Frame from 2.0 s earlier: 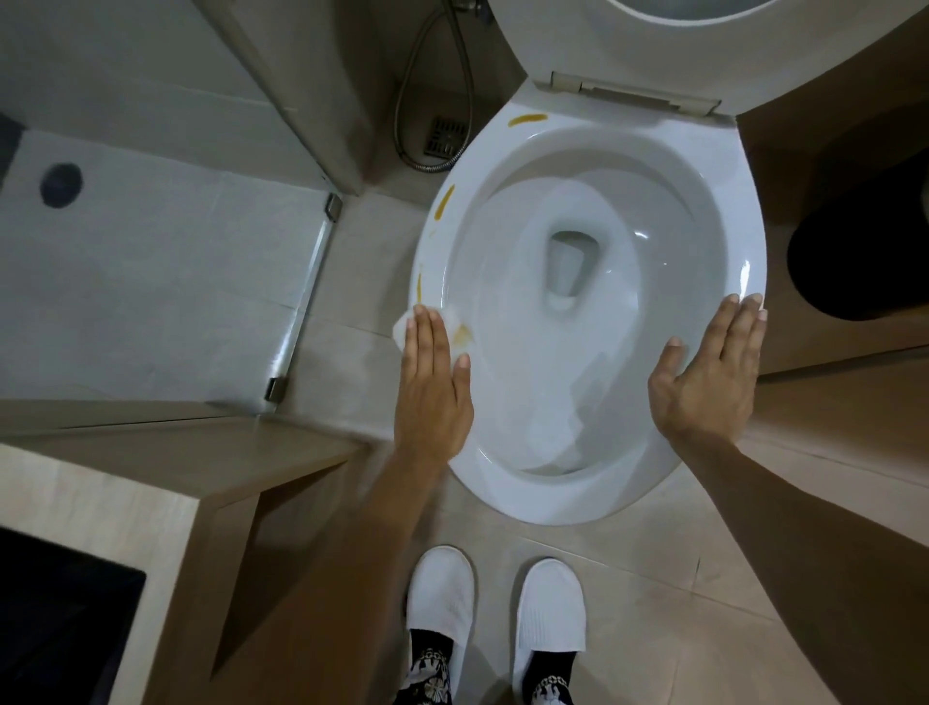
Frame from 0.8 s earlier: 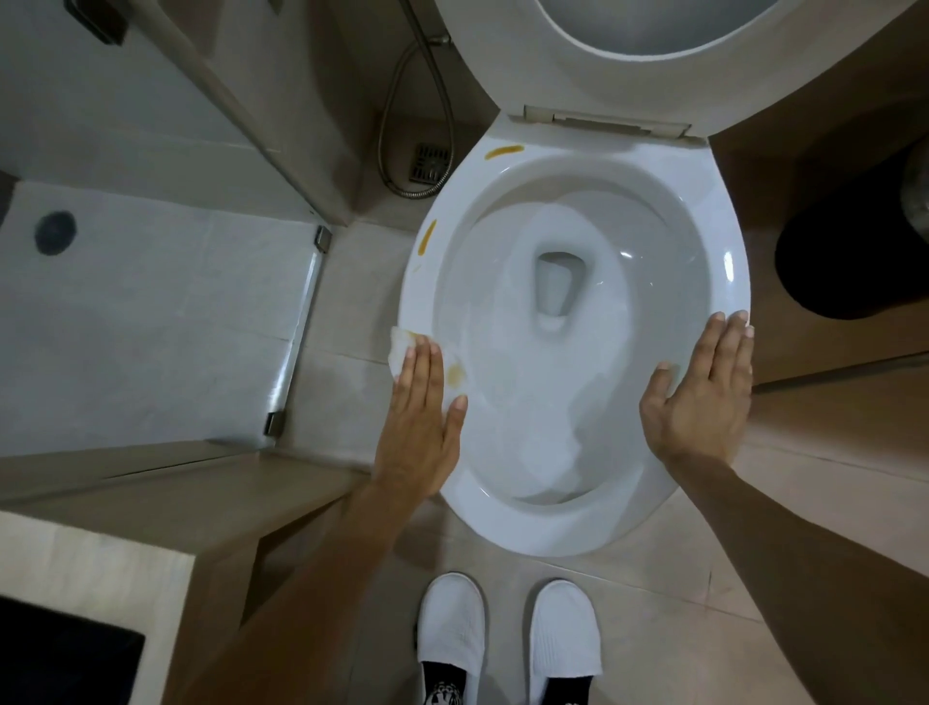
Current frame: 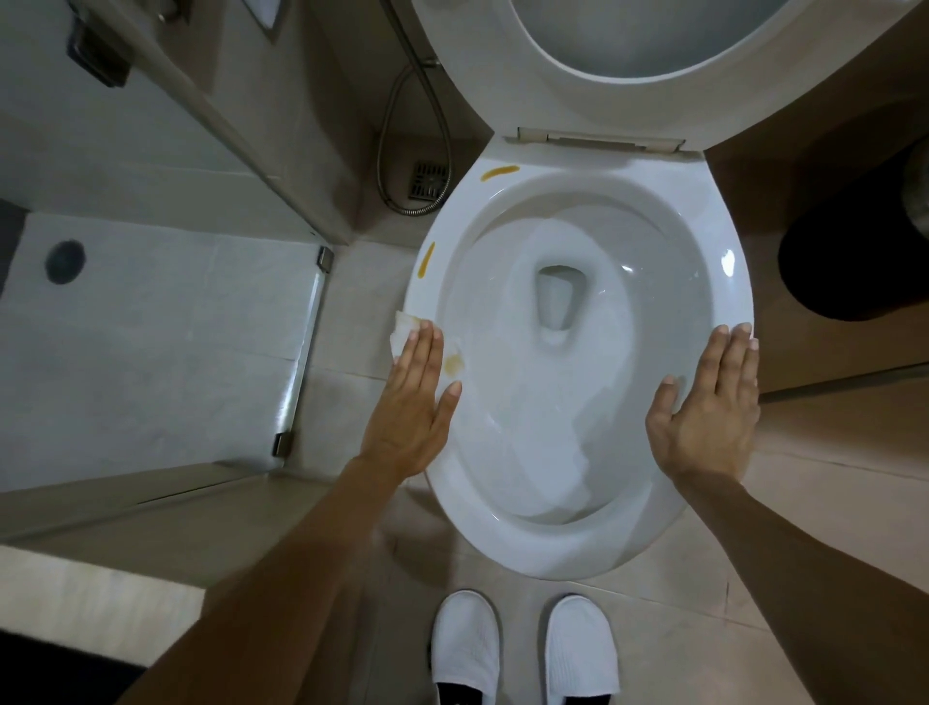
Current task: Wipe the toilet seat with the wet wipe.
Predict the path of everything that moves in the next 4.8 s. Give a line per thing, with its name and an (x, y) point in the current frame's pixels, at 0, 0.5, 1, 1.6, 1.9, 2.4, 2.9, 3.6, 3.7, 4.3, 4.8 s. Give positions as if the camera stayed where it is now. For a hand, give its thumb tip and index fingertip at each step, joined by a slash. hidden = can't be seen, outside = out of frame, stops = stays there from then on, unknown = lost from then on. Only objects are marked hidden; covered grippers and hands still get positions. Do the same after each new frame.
white wet wipe: (424, 346) (429, 303) (454, 233) (430, 282) (436, 258) (444, 238) (428, 287) (470, 201) (473, 198) (487, 177) (474, 201)
left hand: (454, 381)/(433, 330) (456, 346)/(430, 298) (465, 256)/(445, 208) (457, 319)/(439, 269) (460, 290)/(442, 242) (470, 271)/(449, 222) (459, 326)/(435, 277) (473, 223)/(459, 176) (473, 217)/(461, 170) (503, 220)/(501, 172) (497, 222)/(472, 176)

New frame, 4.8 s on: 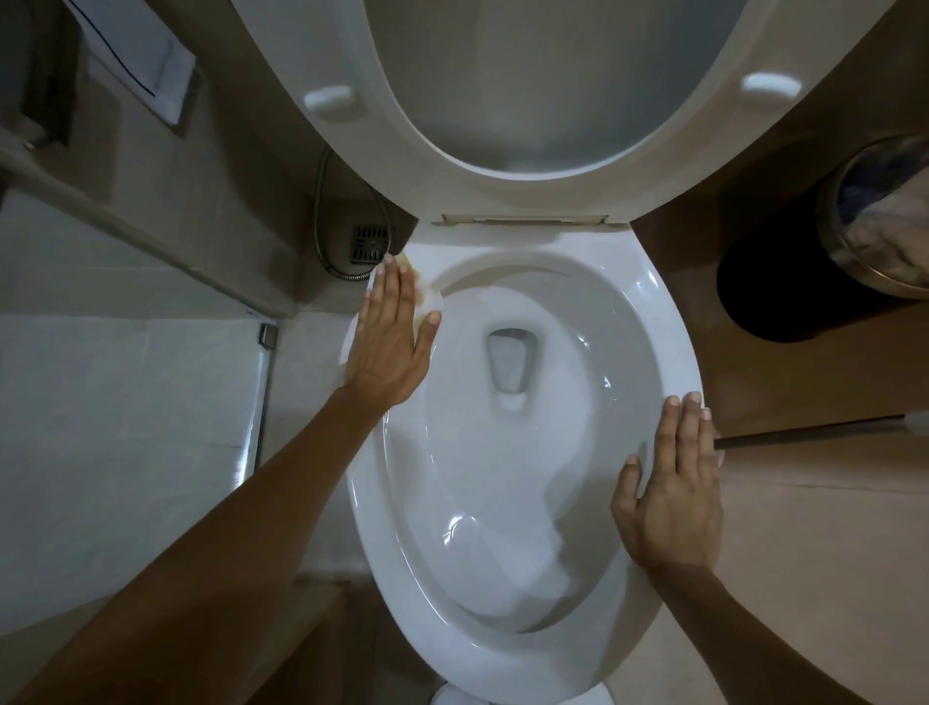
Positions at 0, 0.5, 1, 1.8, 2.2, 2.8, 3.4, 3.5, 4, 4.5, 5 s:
white wet wipe: (406, 291) (474, 280) (467, 259) (403, 252) (423, 235) (391, 329) (393, 406) (390, 416) (376, 493) (387, 508) (399, 542)
left hand: (432, 312)/(402, 263) (495, 291)/(487, 234) (493, 302)/(504, 247) (460, 329)/(488, 276) (478, 310)/(516, 270) (416, 381)/(429, 338) (391, 420)/(410, 387) (387, 417)/(410, 386) (390, 493)/(408, 460) (395, 501)/(406, 472) (403, 530)/(404, 514)

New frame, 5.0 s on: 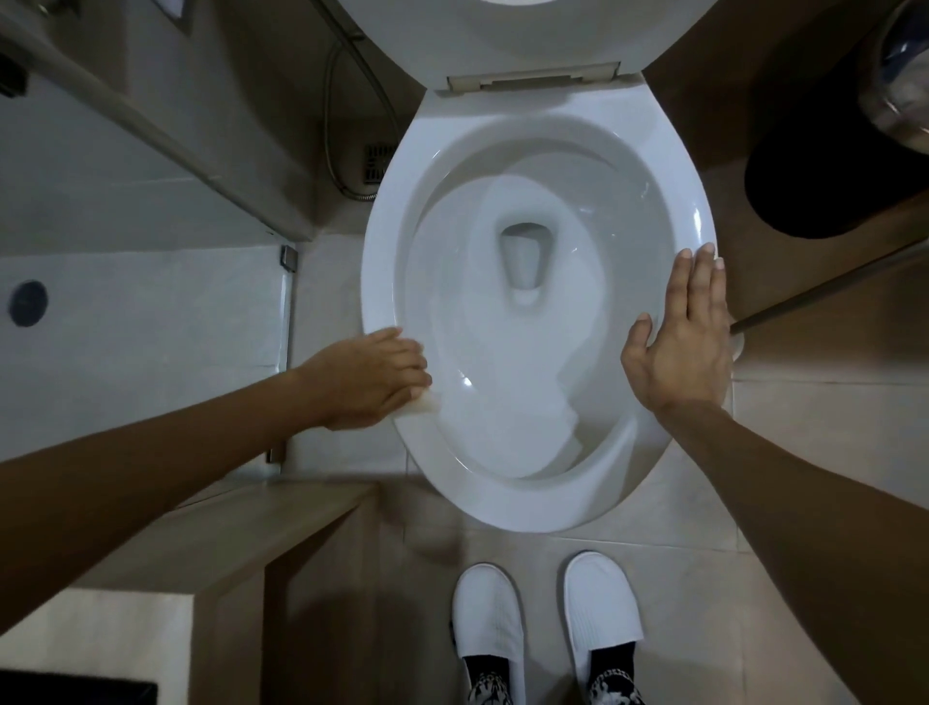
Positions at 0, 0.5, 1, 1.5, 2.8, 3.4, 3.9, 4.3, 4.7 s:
white wet wipe: (418, 401) (442, 442) (470, 465) (519, 493) (394, 343) (399, 205) (413, 184) (396, 208) (370, 242)
left hand: (420, 384)/(422, 383) (442, 430)/(437, 424) (459, 468)/(460, 454) (505, 500)/(512, 475) (414, 379)/(393, 331) (407, 226)/(389, 177) (412, 202)/(389, 154) (392, 237)/(383, 188) (349, 244)/(336, 198)

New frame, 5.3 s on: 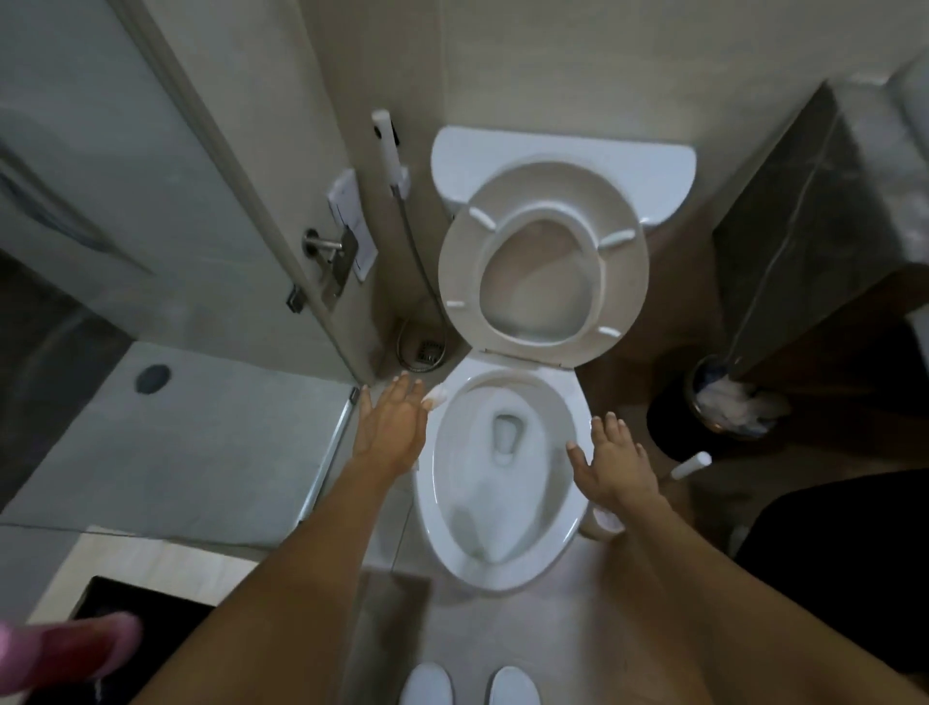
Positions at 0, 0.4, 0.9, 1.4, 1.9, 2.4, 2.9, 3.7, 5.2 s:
white wet wipe: (434, 397) (437, 300) (454, 159) (513, 134) (528, 165) (505, 264) (472, 428) (461, 532) (436, 509)
white toilet seat and lid: (541, 266) (541, 266) (541, 266) (541, 266) (544, 281) (536, 310) (517, 396) (510, 442) (502, 429)
left hand: (419, 398)/(416, 373) (414, 299)/(413, 269) (440, 143)/(442, 130) (488, 133)/(504, 109) (518, 165)/(531, 157) (496, 281)/(510, 248) (468, 464)/(473, 418) (459, 559)/(464, 529) (429, 504)/(432, 502)
right hand: (571, 440)/(598, 413) (599, 355)/(628, 326) (612, 207)/(645, 183) (578, 153)/(597, 144) (572, 177)/(589, 171) (552, 294)/(571, 259) (509, 478)/(533, 430) (494, 566)/(501, 539) (508, 524)/(524, 484)

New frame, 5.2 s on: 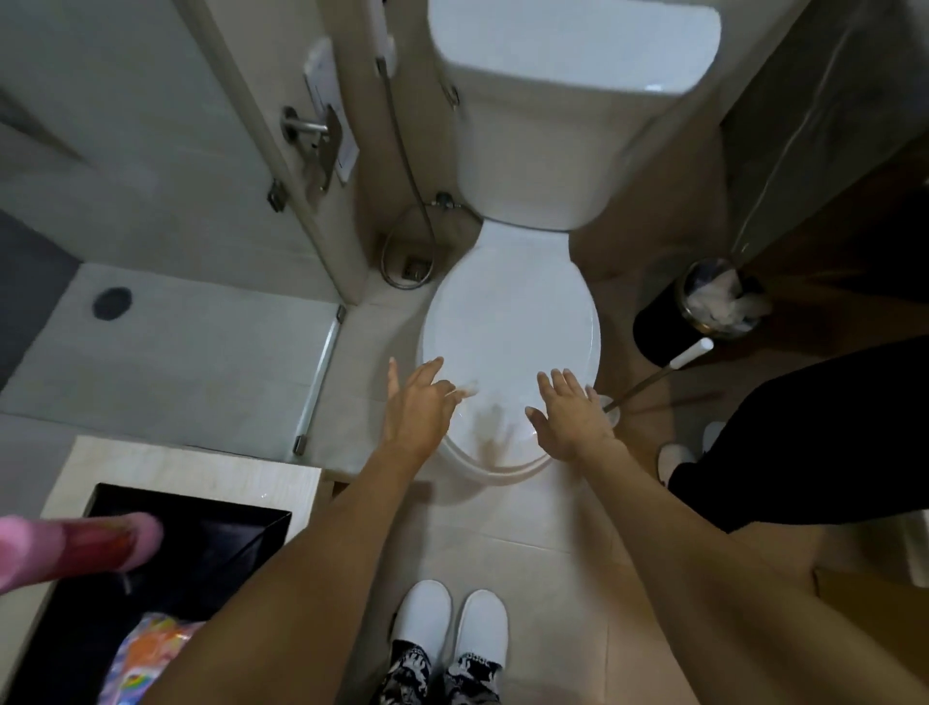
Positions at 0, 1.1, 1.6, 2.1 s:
white wet wipe: (460, 392) (122, 538) (159, 553) (184, 544)
left hand: (454, 386)/(454, 388) (107, 579)/(128, 578) (171, 587)/(169, 586) (178, 566)/(176, 562)
right hand: (531, 403)/(544, 367) (213, 448)/(204, 400) (253, 493)/(232, 464) (269, 494)/(248, 468)

